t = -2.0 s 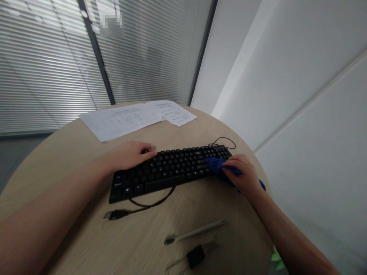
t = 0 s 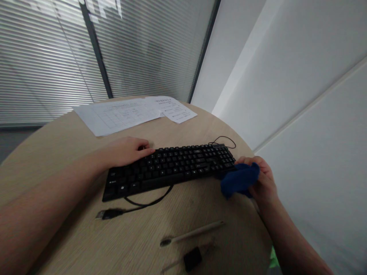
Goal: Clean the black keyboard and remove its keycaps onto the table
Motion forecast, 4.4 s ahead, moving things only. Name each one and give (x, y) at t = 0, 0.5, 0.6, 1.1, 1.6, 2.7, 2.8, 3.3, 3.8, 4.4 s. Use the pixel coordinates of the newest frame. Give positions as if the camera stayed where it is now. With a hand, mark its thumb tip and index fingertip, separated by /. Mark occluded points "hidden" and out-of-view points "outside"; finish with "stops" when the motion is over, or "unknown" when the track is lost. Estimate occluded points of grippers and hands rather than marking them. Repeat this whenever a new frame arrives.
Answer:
blue cleaning cloth: (239, 180) (226, 183) (225, 184) (225, 184) (224, 184) (223, 185) (224, 185) (221, 184) (224, 186) (225, 186)
right hand: (253, 166)/(250, 169) (220, 167)/(219, 167) (219, 170)/(216, 169) (216, 172)/(213, 172) (216, 172)/(211, 168) (217, 172)/(212, 171) (217, 173)/(213, 171) (219, 173)/(215, 171) (220, 173)/(214, 168) (221, 172)/(213, 167)

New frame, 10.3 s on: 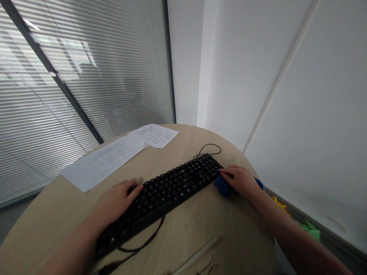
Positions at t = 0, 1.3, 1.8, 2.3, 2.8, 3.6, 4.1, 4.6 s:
blue cleaning cloth: (225, 187) (227, 187) (227, 183) (230, 186) (226, 188) (178, 214) (188, 207) (192, 219)
right hand: (223, 173)/(219, 172) (223, 173)/(220, 173) (226, 169)/(223, 169) (228, 172)/(226, 171) (224, 178)/(222, 174) (102, 265)/(108, 264) (129, 239)/(134, 235) (180, 205)/(183, 203)

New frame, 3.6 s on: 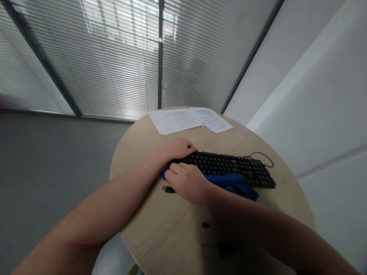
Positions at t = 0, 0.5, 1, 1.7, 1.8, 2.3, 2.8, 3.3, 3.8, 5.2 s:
blue cleaning cloth: (229, 184) (237, 185) (231, 196) (259, 198) (266, 198) (288, 197) (279, 188) (290, 205) (296, 189) (229, 181)
left hand: (197, 149)/(191, 153) (198, 148)/(192, 152) (198, 148)/(192, 153) (198, 147)/(192, 152) (198, 147)/(192, 152) (197, 147)/(193, 150) (200, 150)/(190, 152) (200, 150)/(190, 152) (184, 141)/(180, 144) (170, 155)/(165, 155)
right hand: (169, 180)/(170, 182) (187, 176)/(189, 176) (225, 180)/(227, 180) (260, 183)/(261, 184) (267, 183)/(267, 184) (282, 173)/(282, 176) (264, 163)/(262, 166) (276, 186)/(277, 191) (283, 149)/(278, 150) (196, 150)/(195, 152)

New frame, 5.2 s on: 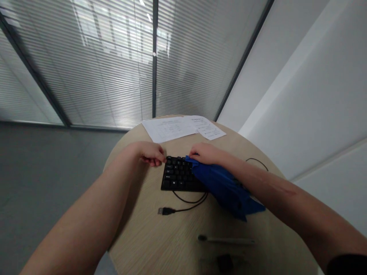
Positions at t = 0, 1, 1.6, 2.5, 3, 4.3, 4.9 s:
blue cleaning cloth: (225, 188) (254, 190) (220, 192) (212, 170) (207, 170) (247, 192) (248, 192)
left hand: (165, 164)/(160, 164) (166, 163)/(160, 164) (167, 150)/(164, 151) (170, 159)/(165, 162) (172, 161)/(164, 161) (204, 178)/(207, 161) (205, 179)/(208, 161)
right hand: (191, 157)/(190, 160) (257, 165)/(259, 168) (174, 155)/(176, 157) (164, 170)/(166, 171) (157, 198)/(163, 197) (239, 168)/(231, 161) (240, 173)/(234, 167)

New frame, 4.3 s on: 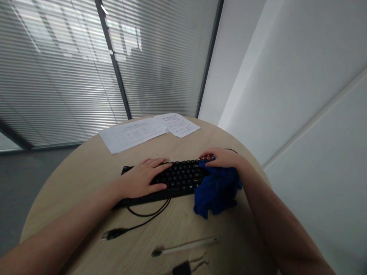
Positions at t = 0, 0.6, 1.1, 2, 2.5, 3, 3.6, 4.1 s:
blue cleaning cloth: (216, 189) (216, 190) (216, 190) (215, 203) (227, 194) (218, 199) (216, 199) (214, 199)
right hand: (206, 165)/(199, 159) (207, 171)/(202, 165) (203, 162)/(201, 162) (212, 187)/(212, 192) (240, 155)/(239, 156) (221, 179)/(219, 181) (220, 189)/(216, 179) (215, 186)/(209, 183)

